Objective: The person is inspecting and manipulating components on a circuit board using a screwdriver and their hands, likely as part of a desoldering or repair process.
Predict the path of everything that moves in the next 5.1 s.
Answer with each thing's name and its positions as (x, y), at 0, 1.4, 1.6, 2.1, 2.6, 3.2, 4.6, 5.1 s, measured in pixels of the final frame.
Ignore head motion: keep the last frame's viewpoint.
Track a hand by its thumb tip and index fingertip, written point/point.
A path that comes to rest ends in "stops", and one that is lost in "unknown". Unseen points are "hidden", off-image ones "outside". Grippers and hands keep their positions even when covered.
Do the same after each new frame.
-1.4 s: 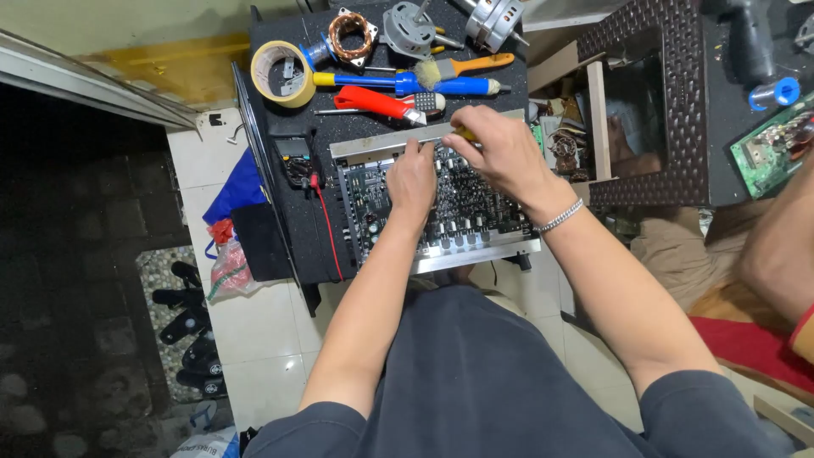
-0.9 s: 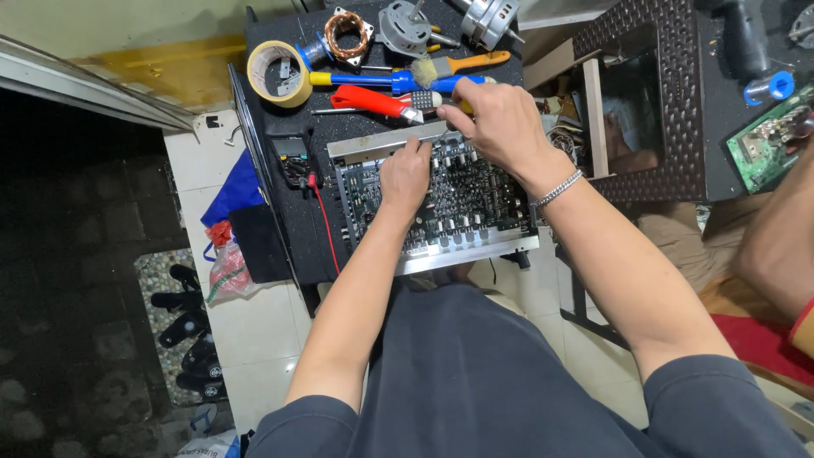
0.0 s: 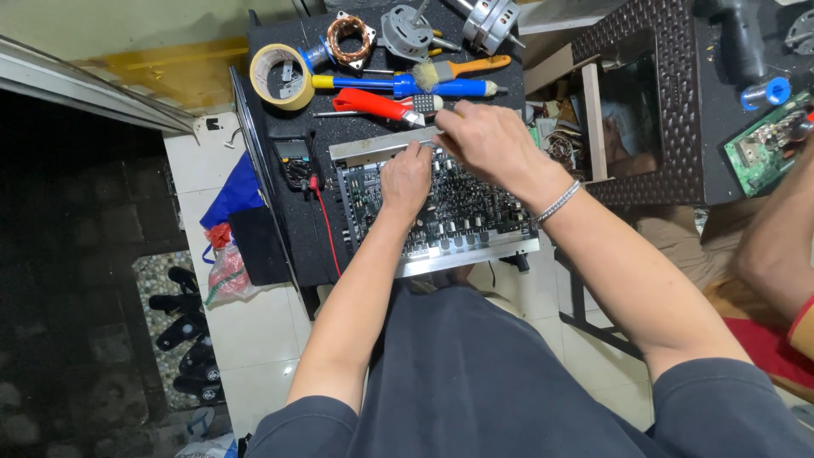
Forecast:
yellow-handled screwdriver: (441, 134) (440, 132) (440, 132) (439, 131) (441, 134) (443, 138) (408, 150) (406, 151)
left hand: (427, 153)/(426, 155) (427, 150)/(425, 154) (428, 150)/(425, 154) (425, 150)/(424, 152) (424, 152)/(422, 150) (423, 151)/(423, 149) (389, 158)/(392, 159) (388, 156)/(390, 157)
right hand: (437, 126)/(451, 129) (448, 121)/(460, 125) (453, 129)/(444, 124) (450, 127)/(447, 123) (455, 129)/(452, 129) (459, 135)/(458, 135) (422, 142)/(423, 157) (420, 144)/(421, 157)

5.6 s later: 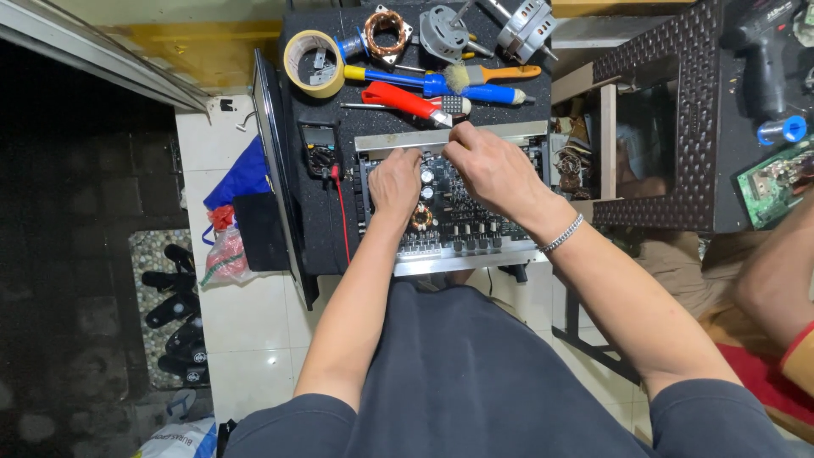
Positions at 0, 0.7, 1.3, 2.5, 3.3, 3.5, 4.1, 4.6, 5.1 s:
yellow-handled screwdriver: (441, 153) (426, 146) (429, 147) (425, 146) (422, 145) (416, 145) (415, 142) (435, 132) (518, 168)
left hand: (416, 157)/(420, 156) (421, 161)/(420, 156) (419, 160)/(418, 155) (418, 160)/(416, 156) (419, 160)/(417, 156) (418, 161)/(418, 155) (418, 160)/(415, 157) (385, 133)/(386, 134) (312, 62)/(311, 67)
right hand: (457, 147)/(455, 161) (433, 124)/(430, 133) (436, 134)/(436, 137) (446, 136)/(441, 138) (438, 130)/(434, 131) (431, 137)/(424, 136) (431, 132)/(430, 141) (443, 139)/(455, 131) (508, 174)/(515, 163)

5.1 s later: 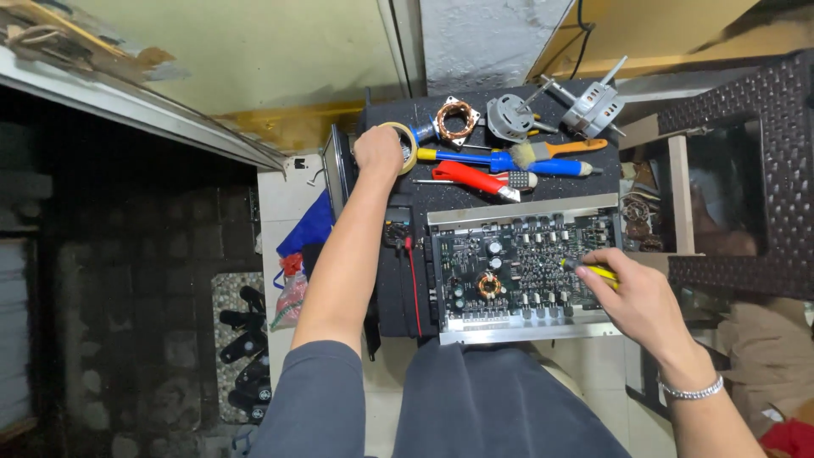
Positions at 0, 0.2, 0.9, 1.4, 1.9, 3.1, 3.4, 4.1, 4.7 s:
yellow-handled screwdriver: (594, 270) (603, 278) (589, 275) (583, 279) stops
right hand: (584, 275)/(591, 263) (591, 283)/(598, 269) (582, 282)/(586, 265) (575, 285)/(574, 271) stops

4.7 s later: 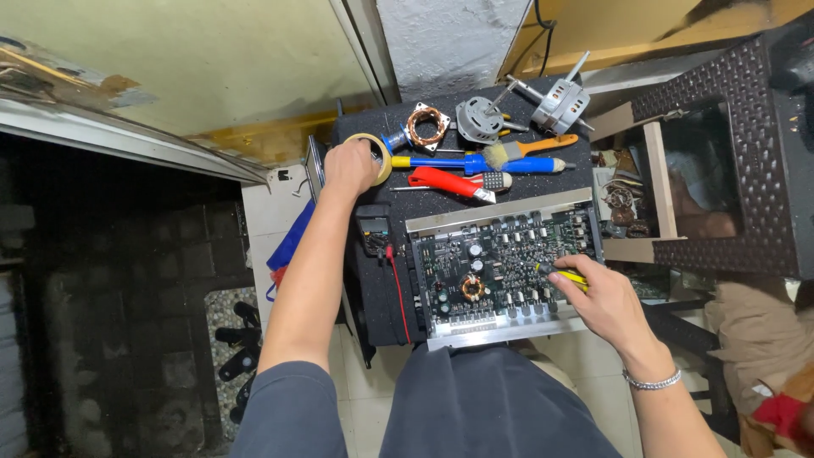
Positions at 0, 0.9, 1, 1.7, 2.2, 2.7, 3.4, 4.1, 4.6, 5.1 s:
yellow-handled screwdriver: (565, 274) (420, 172) (381, 158) (341, 164) (342, 166) (339, 166) (481, 179) (549, 240) (546, 258) (546, 256)
small metal clamp plate: hidden hidden hidden hidden hidden hidden (445, 187) (519, 243) (517, 267) (513, 265)
left hand: (369, 162)/(363, 157) (334, 155)/(338, 157) (334, 156)/(337, 158) (331, 169)/(336, 168) (333, 169)/(338, 171) (335, 168)/(338, 167) (436, 201)/(435, 191) (514, 253)/(518, 245) (513, 271)/(517, 264) (509, 272)/(512, 265)
right hand: (558, 281)/(556, 267) (409, 186)/(420, 182) (391, 167)/(383, 159) (350, 148)/(358, 151) (351, 151)/(360, 155) (351, 150)/(359, 156) (453, 197)/(455, 184) (528, 254)/(525, 243) (527, 273)/(524, 263) (527, 270)/(522, 262)

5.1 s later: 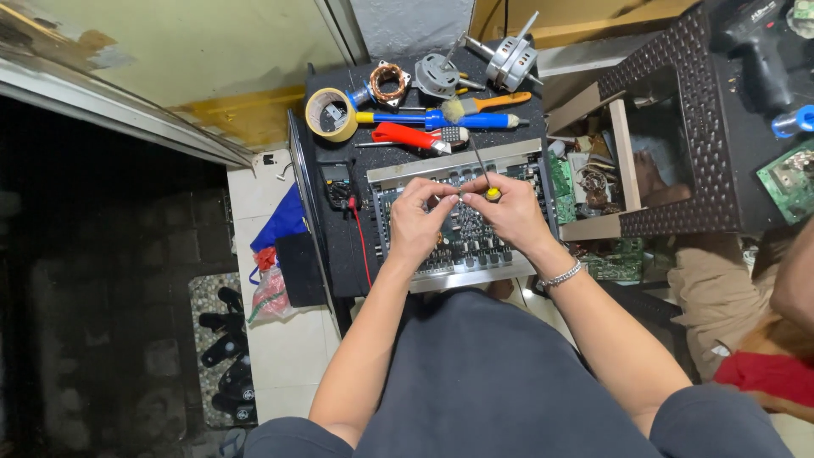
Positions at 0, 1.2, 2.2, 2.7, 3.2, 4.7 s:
yellow-handled screwdriver: (488, 183) (507, 197) (500, 209) (496, 183) (481, 172) (470, 165)
small metal clamp plate: (458, 193) (452, 186) (457, 191) (460, 177) (457, 176) hidden
left hand: (454, 199)/(456, 192) (450, 192)/(447, 182) (452, 199)/(458, 191) (455, 177)/(457, 180) stops
right hand: (472, 199)/(466, 190) (518, 211)/(512, 200) (507, 216)/(500, 210) (505, 191)/(498, 187) (497, 172)/(491, 182) (489, 159)/(488, 168)

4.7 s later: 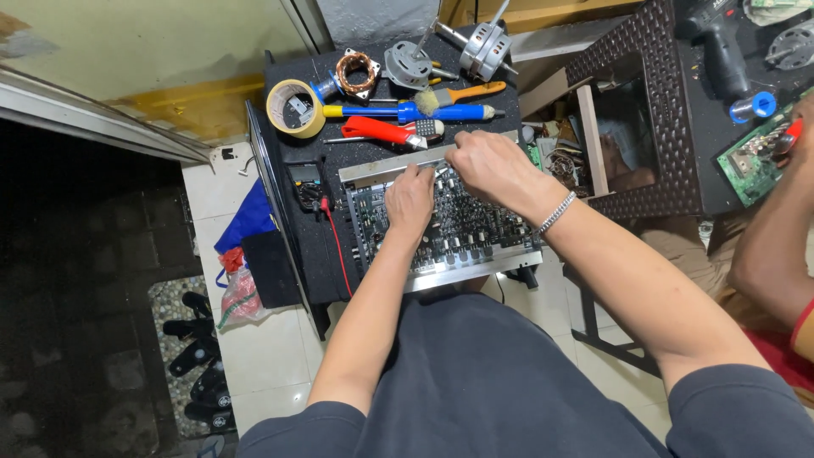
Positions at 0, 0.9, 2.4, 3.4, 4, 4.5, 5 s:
yellow-handled screwdriver: (444, 160) (442, 156) (436, 156) hidden hidden (431, 160) (508, 154)
left hand: (430, 176)/(431, 174) (425, 174)/(429, 169) (424, 176)/(427, 169) (426, 173)/(426, 169) (426, 175)/(425, 168) (427, 175)/(427, 166) (271, 88)/(272, 85)
right hand: (462, 153)/(462, 162) (452, 154)/(452, 142) (446, 142)/(453, 143) (436, 145)/(434, 146) (438, 153)/(434, 143) (442, 155)/(455, 154) (496, 159)/(502, 148)

